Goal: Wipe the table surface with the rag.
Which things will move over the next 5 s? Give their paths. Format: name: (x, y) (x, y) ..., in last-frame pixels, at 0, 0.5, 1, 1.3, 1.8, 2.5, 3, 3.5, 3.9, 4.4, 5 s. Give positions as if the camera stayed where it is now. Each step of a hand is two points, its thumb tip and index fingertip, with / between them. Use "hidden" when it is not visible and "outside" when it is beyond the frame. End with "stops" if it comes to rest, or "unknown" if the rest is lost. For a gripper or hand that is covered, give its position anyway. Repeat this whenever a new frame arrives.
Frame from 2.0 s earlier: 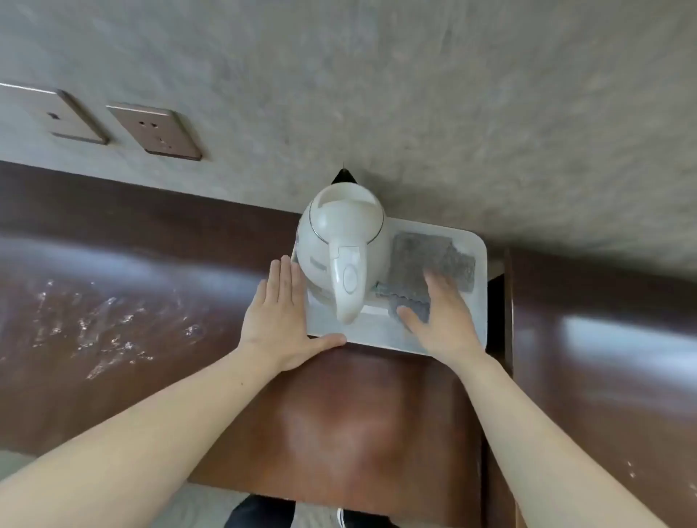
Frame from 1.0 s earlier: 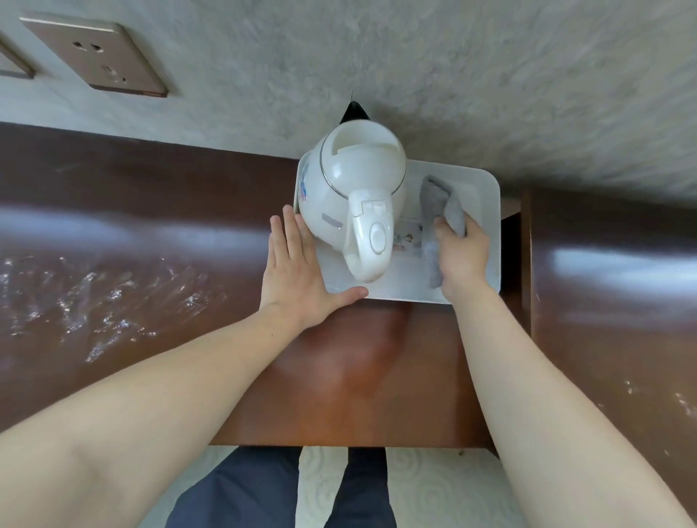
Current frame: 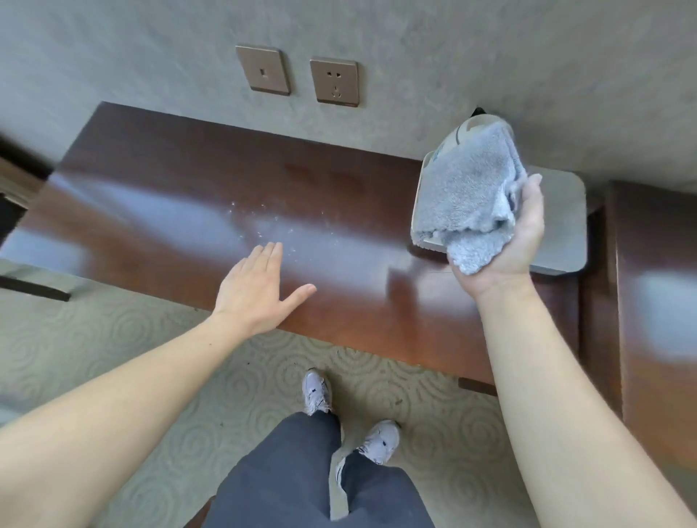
gray cleaning rag: (472, 196) (371, 252) (326, 255) (335, 251) (287, 291) (299, 213) (296, 196) (286, 245) (320, 181) (270, 176) (285, 199)
left hand: (311, 286)/(274, 245) (227, 275)/(204, 231) (234, 275)/(214, 235) (235, 273)/(214, 234) (233, 269)/(214, 232) stops
right hand: (525, 175)/(478, 158) (407, 242)/(389, 227) (326, 233)/(345, 233) (315, 241)/(345, 227) (264, 289)/(297, 276) (277, 207)/(302, 192) (280, 198)/(292, 179) (272, 249)/(290, 226) (301, 175)/(320, 158) (255, 181)/(262, 159) (271, 199)/(284, 179)

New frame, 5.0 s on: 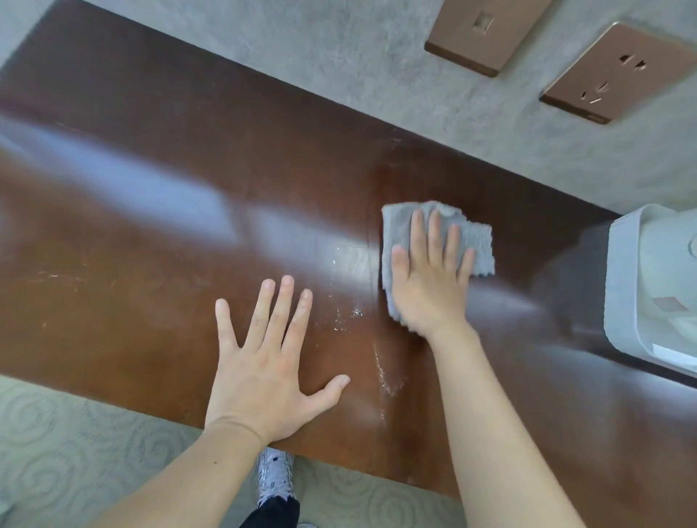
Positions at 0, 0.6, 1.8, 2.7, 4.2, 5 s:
gray cleaning rag: (431, 253) (386, 180) (376, 157) (417, 350) (375, 267) (361, 231)
right hand: (406, 247)/(424, 212) (361, 182)/(363, 146) (348, 161)/(358, 131) (381, 364)/(399, 319) (352, 272)/(349, 238) (333, 237)/(333, 204)

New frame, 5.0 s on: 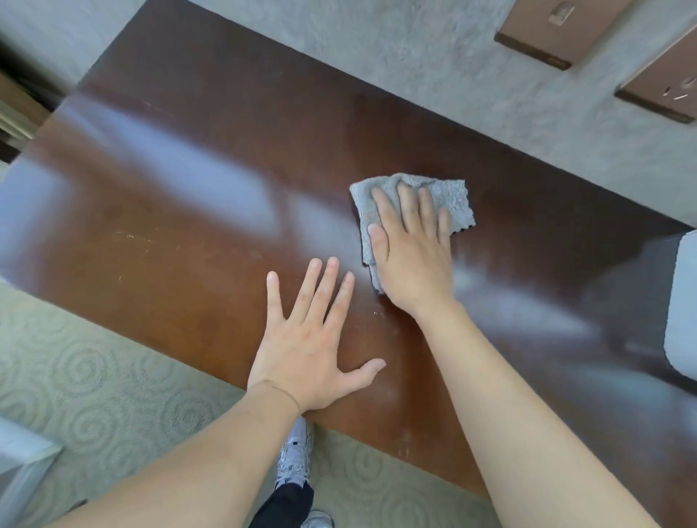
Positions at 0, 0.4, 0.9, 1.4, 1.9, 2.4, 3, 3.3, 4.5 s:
gray cleaning rag: (408, 220) (426, 365) (408, 228) (396, 177) (379, 321) (406, 133) (404, 365) (420, 224) (556, 323)
left hand: (377, 358)/(343, 278) (357, 327)/(319, 258) (306, 285)/(283, 236) (301, 283)/(283, 238) (298, 288)/(281, 239) (301, 288)/(281, 238) (302, 287)/(282, 237) (299, 288)/(280, 238) (390, 313)/(363, 250)
right hand: (380, 223)/(382, 192) (401, 359)/(399, 315) (364, 228)/(383, 191) (362, 177)/(380, 143) (337, 312)/(359, 273) (375, 122)/(387, 93) (362, 369)/(379, 327) (382, 224)/(395, 191) (507, 318)/(541, 288)

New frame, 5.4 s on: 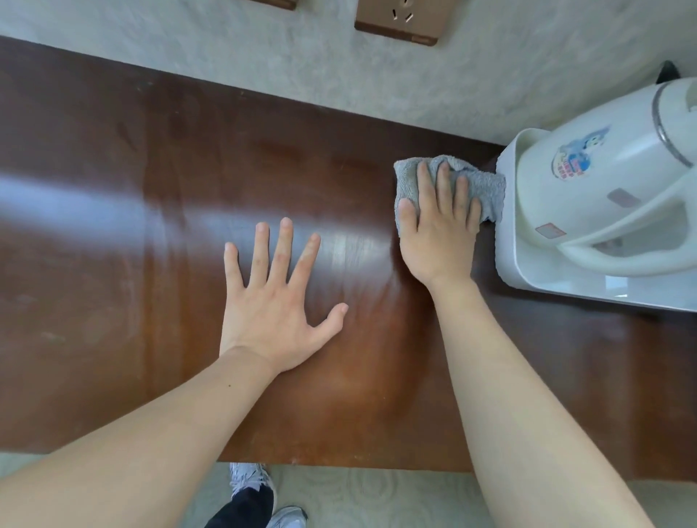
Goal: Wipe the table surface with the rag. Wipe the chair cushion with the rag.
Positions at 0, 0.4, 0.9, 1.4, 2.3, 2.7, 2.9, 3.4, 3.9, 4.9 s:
gray cleaning rag: (444, 199) (416, 353) (438, 178) (413, 288) (405, 259) (401, 159) (405, 249) (371, 363) hidden hidden
left hand: (342, 301)/(310, 238) (342, 302)/(307, 241) (343, 302)/(309, 238) (329, 294)/(292, 236) (340, 304)/(308, 240) (340, 302)/(310, 242) (340, 300)/(312, 242) (311, 333)/(322, 270) unknown
right hand: (410, 202)/(426, 170) (380, 365)/(388, 320) (407, 183)/(412, 149) (383, 298)/(385, 263) (370, 269)/(373, 237) (371, 162)/(373, 138) (377, 256)/(381, 224) (393, 332)/(365, 322) unknown

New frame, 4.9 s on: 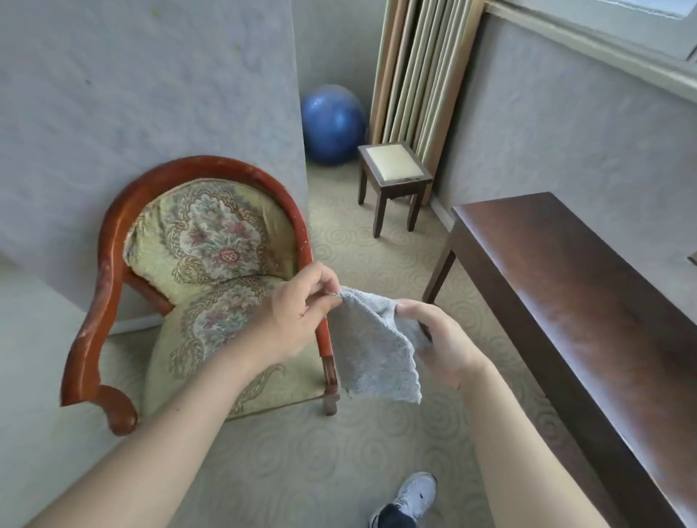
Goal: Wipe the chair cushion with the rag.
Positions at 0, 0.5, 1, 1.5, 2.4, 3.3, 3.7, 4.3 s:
gray cleaning rag: (374, 344) (170, 378) (205, 301) (217, 315) (284, 306) (216, 310) (250, 333) (265, 279)
left hand: (338, 298)/(338, 295) (191, 328)/(191, 305) (192, 289)/(194, 289) (207, 305)/(204, 303) (227, 342)/(193, 328) stops
right hand: (395, 314)/(374, 317) (164, 365)/(183, 350) (208, 280)/(219, 291) (219, 288)/(211, 313) (276, 304)/(287, 308) (208, 325)/(207, 314) (249, 349)/(244, 334) (264, 273)/(271, 272)

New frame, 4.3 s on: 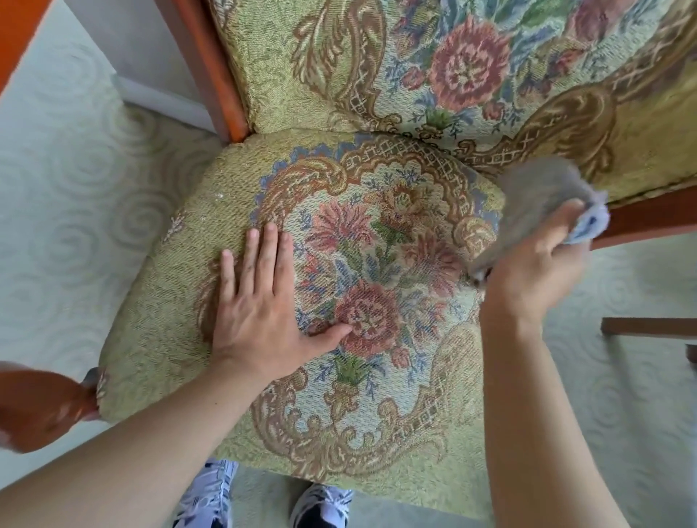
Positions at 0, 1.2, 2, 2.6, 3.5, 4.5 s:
gray cleaning rag: (541, 212) (399, 203) (530, 304) (364, 231) (268, 225) (356, 317)
left hand: (349, 321)/(281, 234) (341, 317)/(278, 233) (336, 331)/(277, 244) (282, 383)/(238, 288) (250, 377)/(180, 289) (275, 358)/(208, 266)
right hand: (583, 205)/(562, 197) (347, 187)/(363, 150) (555, 299)/(524, 299) (357, 220)/(338, 231) (246, 268)/(245, 238) (373, 292)/(343, 324)

